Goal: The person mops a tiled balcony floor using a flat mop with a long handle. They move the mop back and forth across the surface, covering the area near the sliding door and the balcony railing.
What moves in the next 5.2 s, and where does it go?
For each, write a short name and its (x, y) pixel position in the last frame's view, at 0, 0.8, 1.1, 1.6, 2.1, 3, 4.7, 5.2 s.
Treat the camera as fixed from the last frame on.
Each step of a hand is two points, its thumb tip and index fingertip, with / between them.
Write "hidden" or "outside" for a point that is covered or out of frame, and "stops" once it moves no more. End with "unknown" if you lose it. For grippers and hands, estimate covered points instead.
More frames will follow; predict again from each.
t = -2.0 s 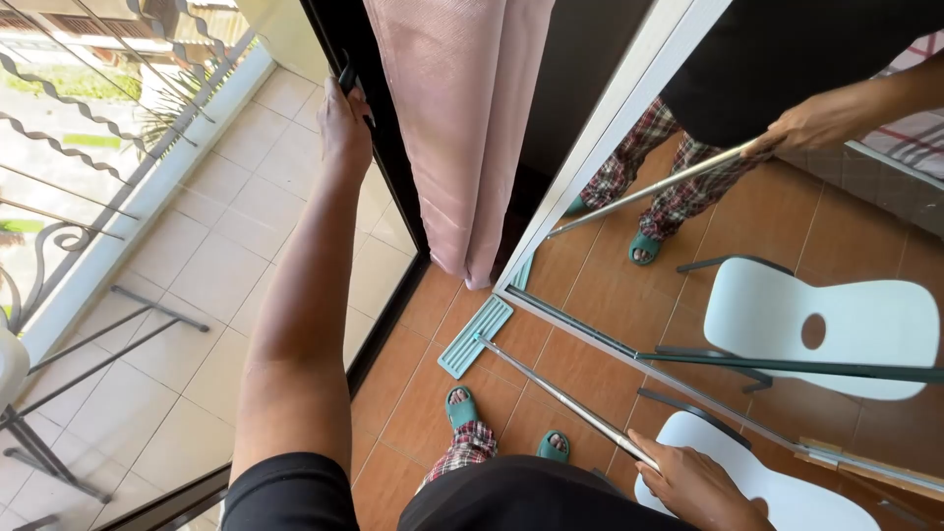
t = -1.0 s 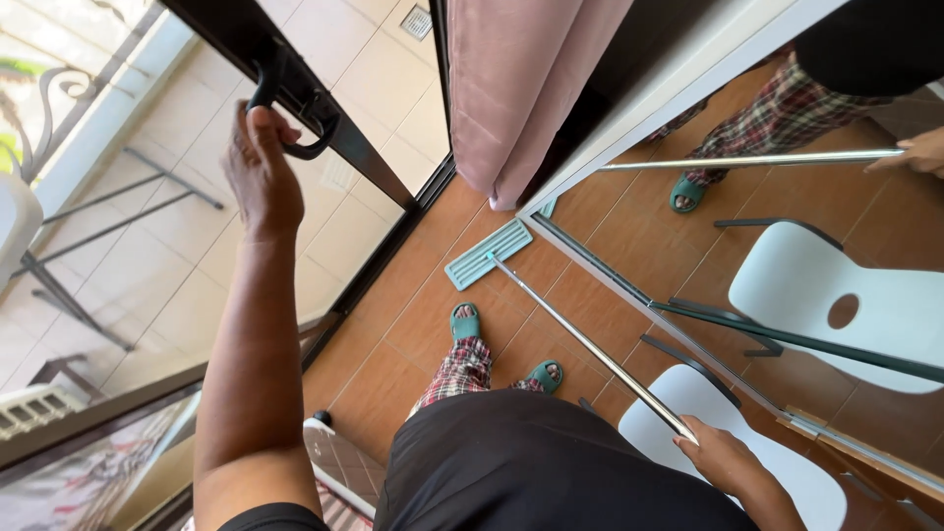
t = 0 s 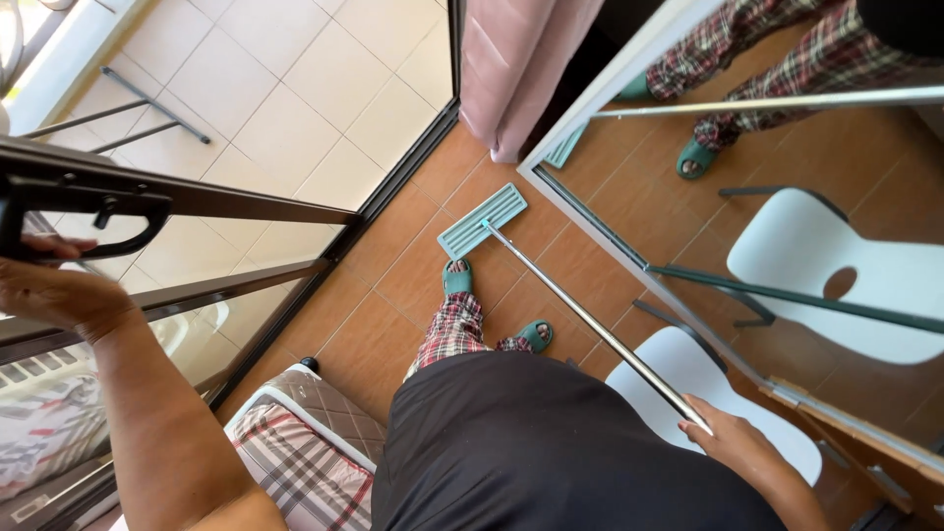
teal flat mop with long metal handle: (575, 307) (420, 219) (345, 163) (341, 151) (235, 68) (207, 97) (78, 15) (16, 63)
dark-framed sliding glass door: (177, 288) (166, 302) (57, 299) (38, 339) outside (114, 336) stops
left hand: outside/(54, 253) (46, 74)/(13, 117) (117, 131)/(9, 95) (99, 141)/outside outside outside (225, 154)/(196, 156) unknown
right hand: (682, 422)/(679, 399) (547, 320)/(540, 290) (442, 239)/(433, 218) (426, 198)/(430, 186) (321, 103)/(329, 107) (309, 73)/(312, 75) outside outside

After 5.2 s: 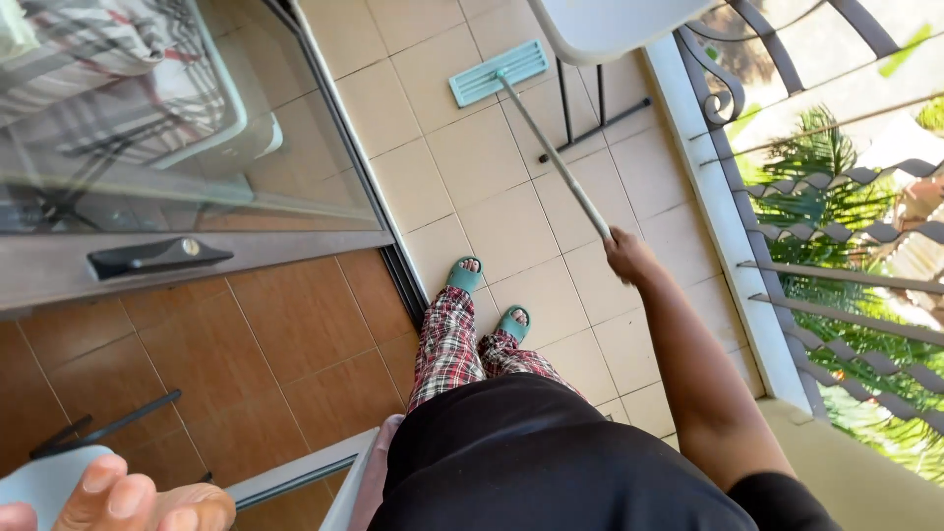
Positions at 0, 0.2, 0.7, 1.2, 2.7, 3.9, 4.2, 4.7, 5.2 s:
teal flat mop with long metal handle: (549, 148) (532, 114) (552, 252) (635, 344) (598, 303) (488, 427) (514, 443) (568, 441) (536, 392)
right hand: (602, 243)/(600, 236) (581, 201)/(581, 200) (635, 361)/(634, 342) (710, 493)/(708, 468) (509, 396)/(514, 393) (362, 436)/(363, 431) (422, 412)/(417, 409) (507, 366)/(502, 363) (472, 302)/(465, 299)

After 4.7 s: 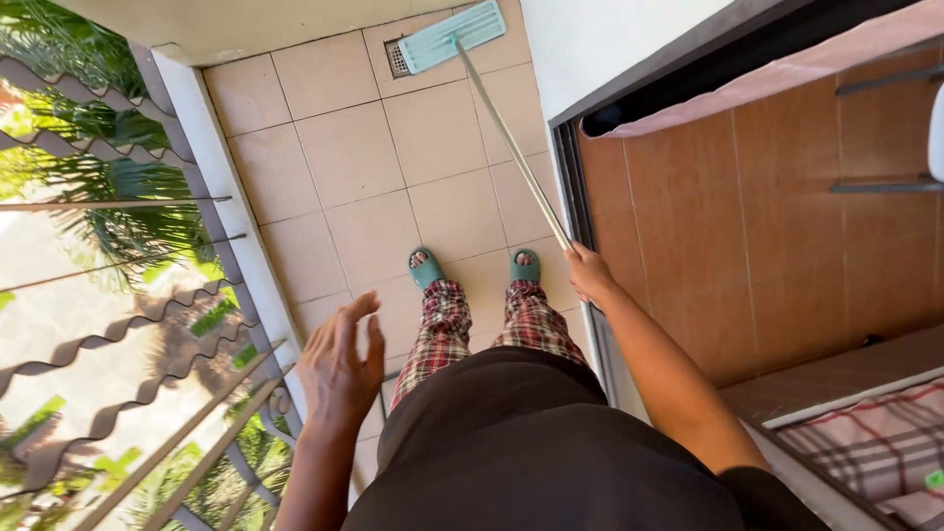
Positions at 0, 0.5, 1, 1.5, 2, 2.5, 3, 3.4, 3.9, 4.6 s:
teal flat mop with long metal handle: (509, 139) (534, 204) (476, 117) (366, 145) (288, 155) (244, 170) (281, 182) (318, 213) (364, 219) (434, 178)
left hand: (371, 319)/(375, 303) (455, 286)/(460, 266) (513, 231)/(522, 225) (411, 244)/(421, 239) (337, 243)/(340, 242) (298, 241)/(301, 241) (344, 244)/(343, 244) (394, 274)/(389, 272) (453, 247)/(452, 250) (538, 212)/(536, 213)
right hand: (567, 252)/(565, 245) (600, 341)/(597, 332) (526, 254)/(526, 244) (404, 266)/(408, 253) (315, 271)/(322, 262) (275, 273)/(282, 267) (333, 278)/(337, 271) (387, 305)/(393, 295) (464, 281)/(469, 268) (557, 249)/(549, 233)

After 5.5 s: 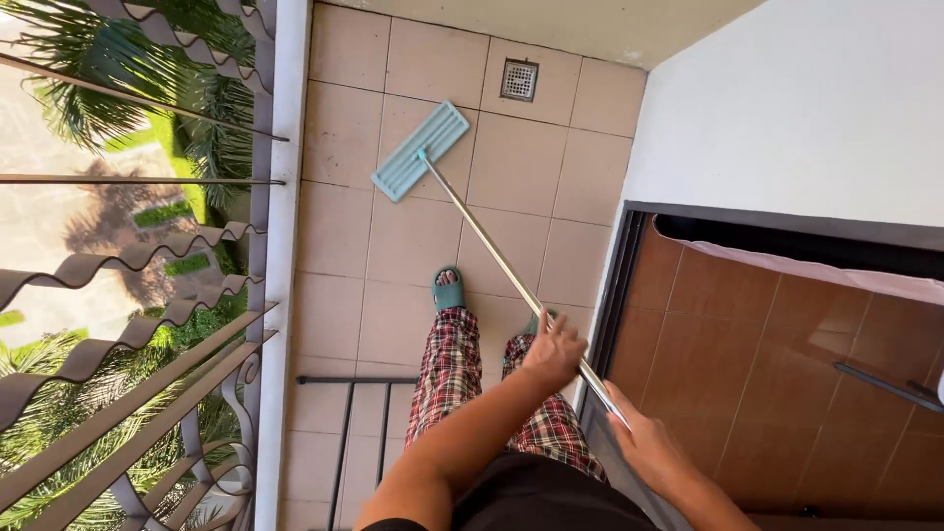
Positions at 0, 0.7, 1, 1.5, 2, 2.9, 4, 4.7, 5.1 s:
teal flat mop with long metal handle: (504, 267) (502, 274) (472, 227) (526, 273) (461, 226) (459, 187) (399, 212) (461, 311) (426, 373)
left hand: (572, 357)/(580, 345) (572, 383)/(582, 362) (536, 322)/(545, 313) (595, 366)/(606, 352) (523, 328)/(534, 308) (523, 294)/(531, 284) (480, 296)/(483, 296) (552, 324)/(550, 324) (536, 346)/(532, 348)
right hand: (607, 408)/(601, 375) (608, 430)/(606, 395) (570, 371)/(568, 341) (638, 419)/(635, 386) (551, 371)/(551, 342) (546, 352)/(553, 330) (484, 369)/(491, 344) (607, 418)/(591, 390) (615, 472)/(584, 431)

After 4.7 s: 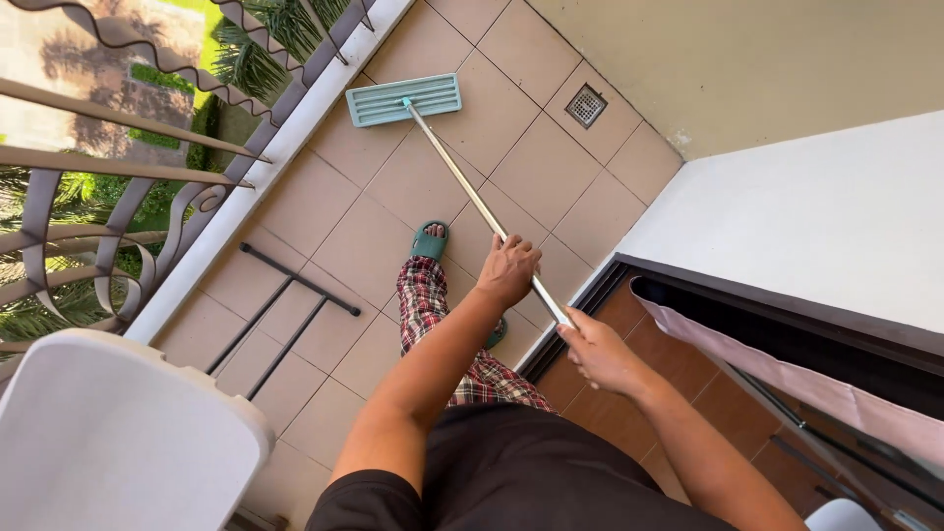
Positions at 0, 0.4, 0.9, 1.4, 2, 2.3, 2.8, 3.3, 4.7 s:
teal flat mop with long metal handle: (475, 199) (429, 212) (421, 177) (440, 129) (490, 148) (467, 82) (564, 216) (550, 128) (559, 180)
left hand: (535, 267)/(533, 267) (523, 262)/(518, 263) (501, 227)/(493, 231) (529, 192)/(529, 193) (538, 234)/(550, 226) (515, 184)/(521, 182) (608, 317)/(616, 314) (557, 229)/(563, 230) (574, 292)/(578, 293)
right hand: (565, 330)/(557, 311) (571, 340)/(552, 311) (525, 266)/(518, 246) (573, 188)/(556, 178) (582, 269)/(575, 259) (546, 215)/(546, 208) (652, 372)/(649, 352) (588, 269)/(585, 260) (613, 343)/(609, 328)

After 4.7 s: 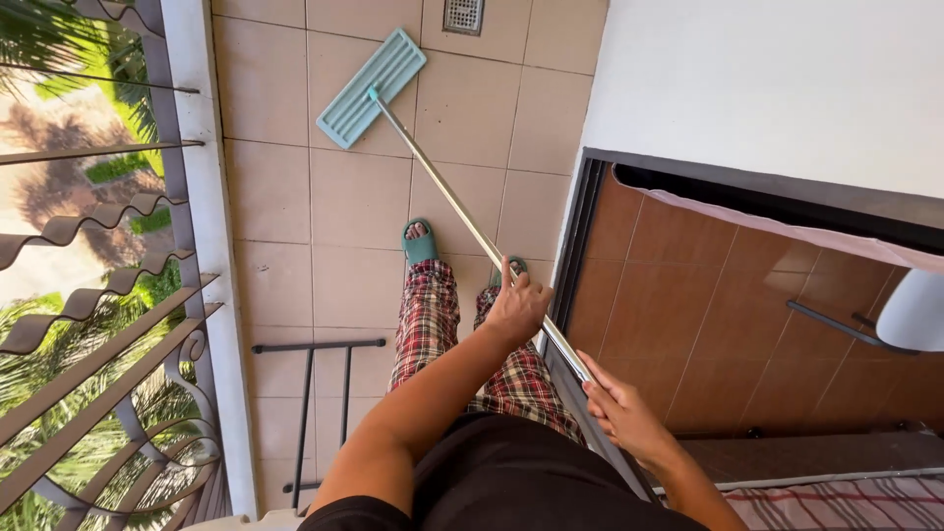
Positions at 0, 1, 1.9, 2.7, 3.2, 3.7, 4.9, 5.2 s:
teal flat mop with long metal handle: (457, 207) (572, 269) (507, 186) (422, 51) (388, 49) (482, 107) (460, 127) (477, 167)
left hand: (537, 307)/(543, 301) (658, 376)/(647, 369) (581, 278)/(582, 279) (529, 115)/(541, 111) (484, 91)/(491, 96) (589, 200)/(593, 201) (563, 204)/(566, 197) (586, 243)/(599, 234)
right hand: (586, 383)/(581, 349) (713, 474)/(698, 428) (630, 348)/(624, 324) (606, 149)/(601, 129) (534, 132)/(532, 118) (641, 263)/(640, 246) (639, 250)/(623, 225) (686, 295)/(665, 260)

